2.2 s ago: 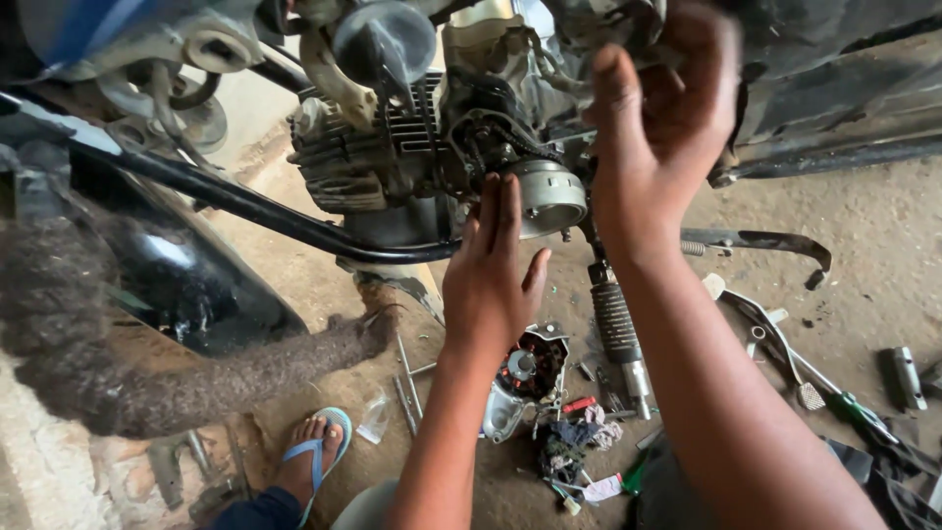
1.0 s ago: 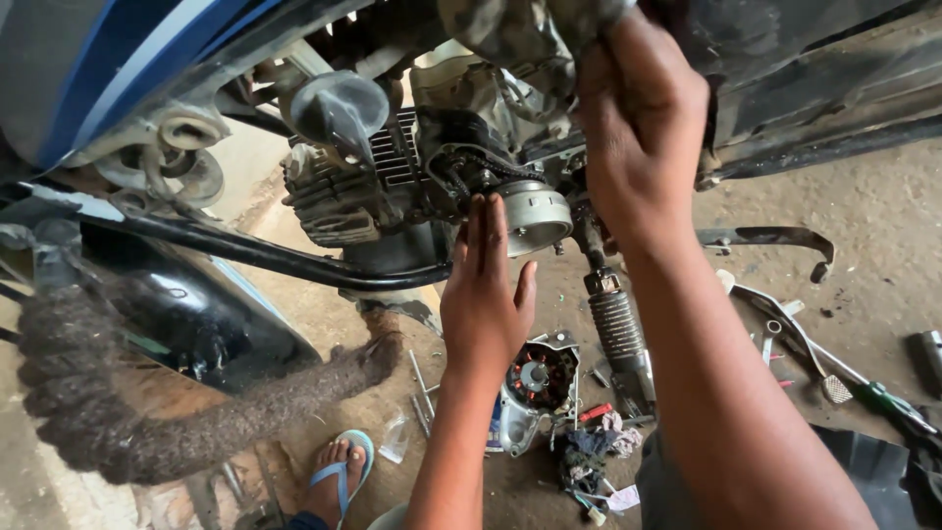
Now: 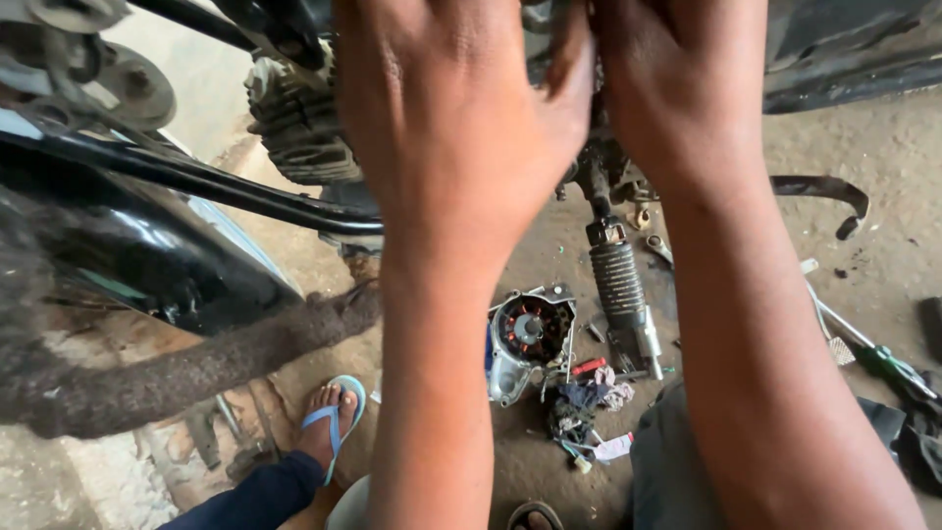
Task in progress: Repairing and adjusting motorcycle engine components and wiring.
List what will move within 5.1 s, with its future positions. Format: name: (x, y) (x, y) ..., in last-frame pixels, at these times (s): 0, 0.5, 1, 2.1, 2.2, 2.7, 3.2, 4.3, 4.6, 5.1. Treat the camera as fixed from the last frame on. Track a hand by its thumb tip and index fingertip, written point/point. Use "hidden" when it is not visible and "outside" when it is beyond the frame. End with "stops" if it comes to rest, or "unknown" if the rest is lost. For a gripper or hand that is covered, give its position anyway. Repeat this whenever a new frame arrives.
right hand: outside outside/(599, 5) unknown

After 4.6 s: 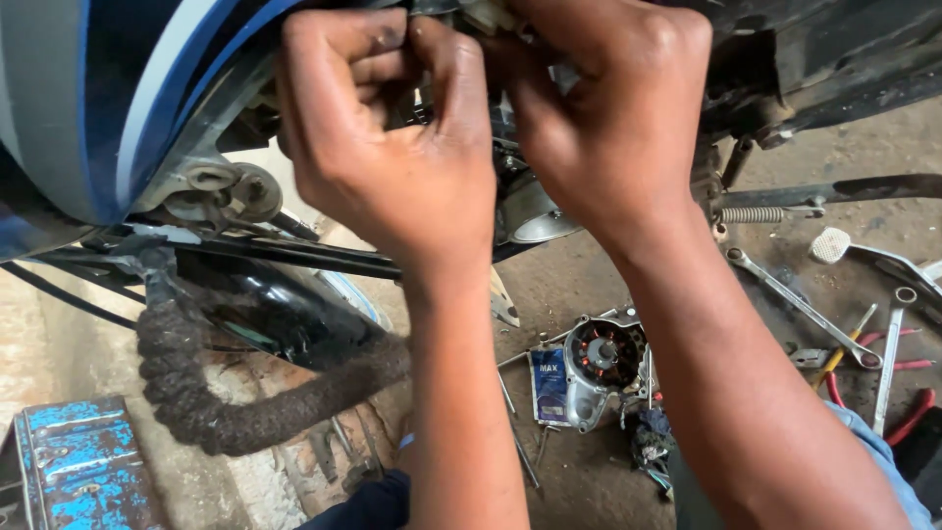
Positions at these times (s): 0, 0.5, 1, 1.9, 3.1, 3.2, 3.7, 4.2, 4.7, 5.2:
wiring harness with white plastic connector: (483, 15) (507, 18) (477, 29) hidden (518, 48) (510, 52) hidden hidden hidden hidden
left hand: (426, 19)/(408, 40) (448, 17)/(426, 50) (422, 28)/(405, 55) (445, 19)/(432, 44) (452, 177)/(413, 160) (458, 241)/(434, 222) (378, 302)/(436, 251) (307, 317)/(385, 248) (332, 310)/(395, 233) (360, 363)/(439, 295)
right hand: (515, 44)/(518, 9) (518, 29)/outside (531, 85)/(507, 13) (530, 19)/(524, 23) (562, 26)/(563, 9) (556, 38)/(554, 24) (506, 174)/(481, 169) (397, 311)/(399, 244) (383, 388)/(372, 309) (424, 322)/(410, 249)

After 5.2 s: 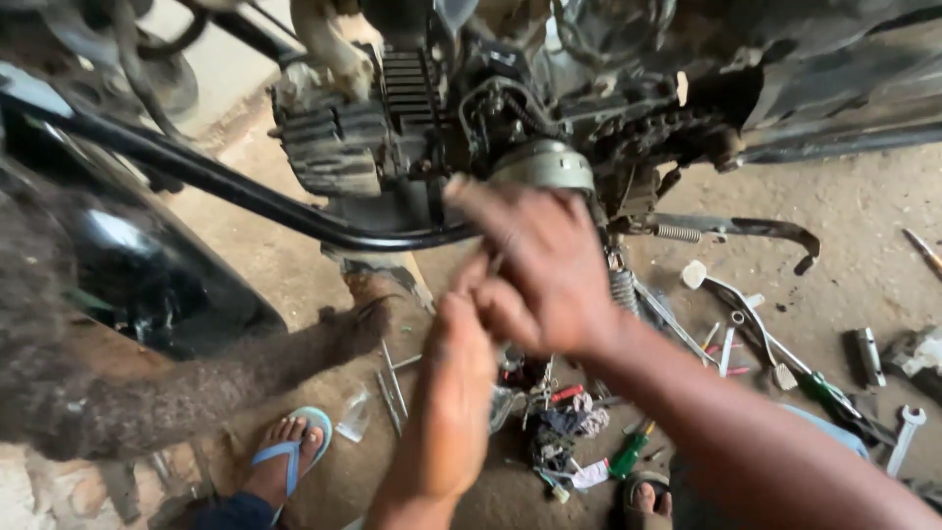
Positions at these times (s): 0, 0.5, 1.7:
dirty crumpled rag: (568, 427) (579, 461) (667, 470)
left hand: (419, 310)/(494, 244) (447, 295)/(400, 273) (577, 494)/(607, 402)
right hand: (481, 271)/(465, 184) (572, 432)/(566, 424) outside

